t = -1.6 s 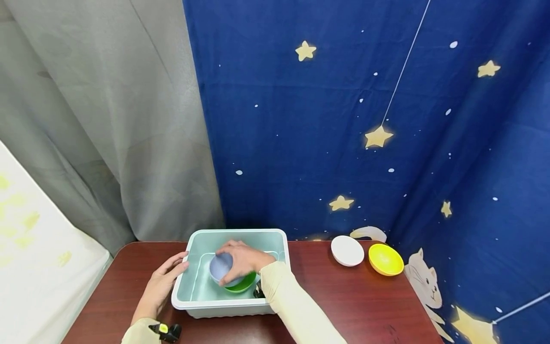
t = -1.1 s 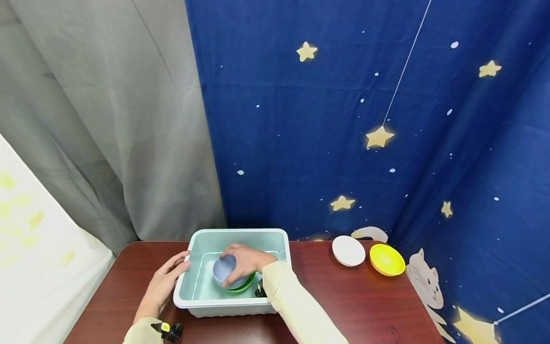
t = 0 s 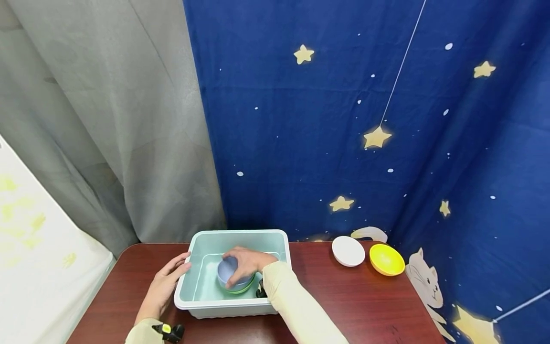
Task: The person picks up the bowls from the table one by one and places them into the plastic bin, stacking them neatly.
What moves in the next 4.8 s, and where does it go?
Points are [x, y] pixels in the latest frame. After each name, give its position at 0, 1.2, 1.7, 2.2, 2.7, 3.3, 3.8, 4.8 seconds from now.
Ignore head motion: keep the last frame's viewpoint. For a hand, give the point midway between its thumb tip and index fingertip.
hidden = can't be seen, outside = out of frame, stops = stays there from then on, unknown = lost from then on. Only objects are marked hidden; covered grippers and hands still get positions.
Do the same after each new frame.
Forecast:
right hand: [219, 273] [223, 248] [232, 231] [251, 221] [269, 219] [293, 221] [309, 227] [335, 230]

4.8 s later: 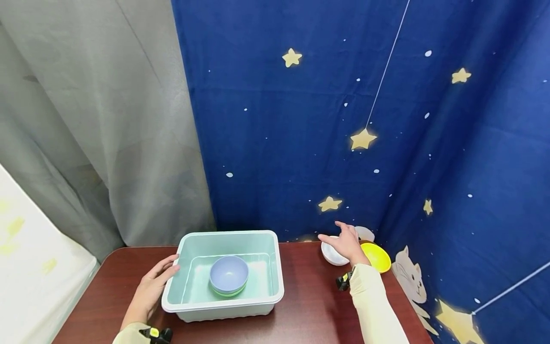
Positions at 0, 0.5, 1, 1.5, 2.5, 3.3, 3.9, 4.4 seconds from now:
right hand: [324, 230] [328, 239] [324, 244] [325, 244] [327, 247] [322, 250] [318, 249] [316, 243]

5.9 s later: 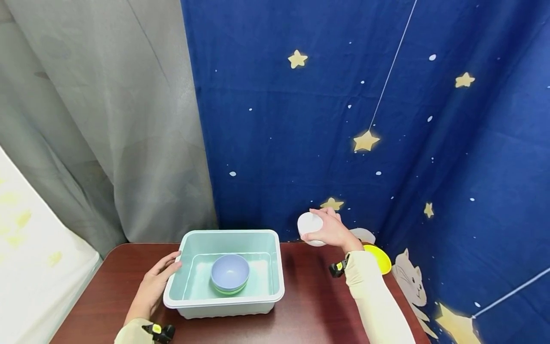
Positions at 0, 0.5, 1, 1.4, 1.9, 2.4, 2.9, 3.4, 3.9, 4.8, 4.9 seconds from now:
white bowl: [314, 229] [301, 227] [287, 228] [277, 228] [263, 230] [252, 233] [245, 236] [236, 241] [232, 248] [227, 255] [225, 254]
right hand: [301, 224] [290, 223] [275, 225] [265, 225] [250, 229] [239, 232] [233, 236] [224, 241] [219, 249] [213, 256] [212, 256]

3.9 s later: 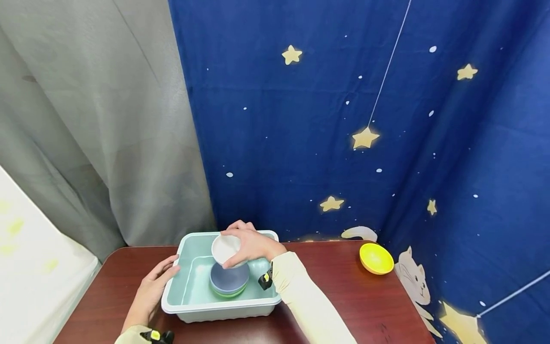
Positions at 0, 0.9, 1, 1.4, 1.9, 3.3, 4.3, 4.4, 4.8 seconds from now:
white bowl: [229, 250] [225, 257] [223, 257] [223, 259] [223, 261] [224, 268] [228, 271] stops
right hand: [216, 251] [211, 258] [210, 259] [210, 261] [209, 263] [212, 270] [215, 272] [215, 271] [215, 264]

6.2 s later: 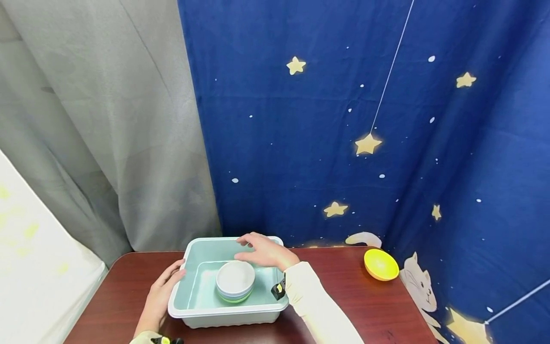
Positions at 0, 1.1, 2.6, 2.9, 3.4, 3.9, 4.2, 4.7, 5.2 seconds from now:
right hand: [230, 251] [278, 231] [348, 236] [354, 239] [366, 241] [370, 249] [370, 253] stops

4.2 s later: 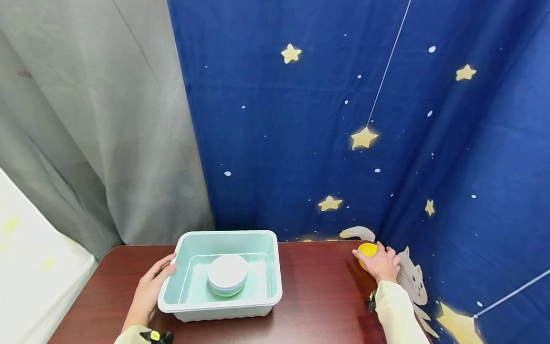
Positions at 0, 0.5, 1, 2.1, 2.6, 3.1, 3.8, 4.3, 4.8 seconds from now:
yellow bowl: [374, 258] [374, 257] [373, 256] [370, 258] [370, 259] [368, 256] [363, 247] [353, 239] [341, 235]
right hand: [363, 248] [360, 252] [363, 250] [364, 256] [364, 257] [362, 252] [355, 242] [345, 233] [333, 228]

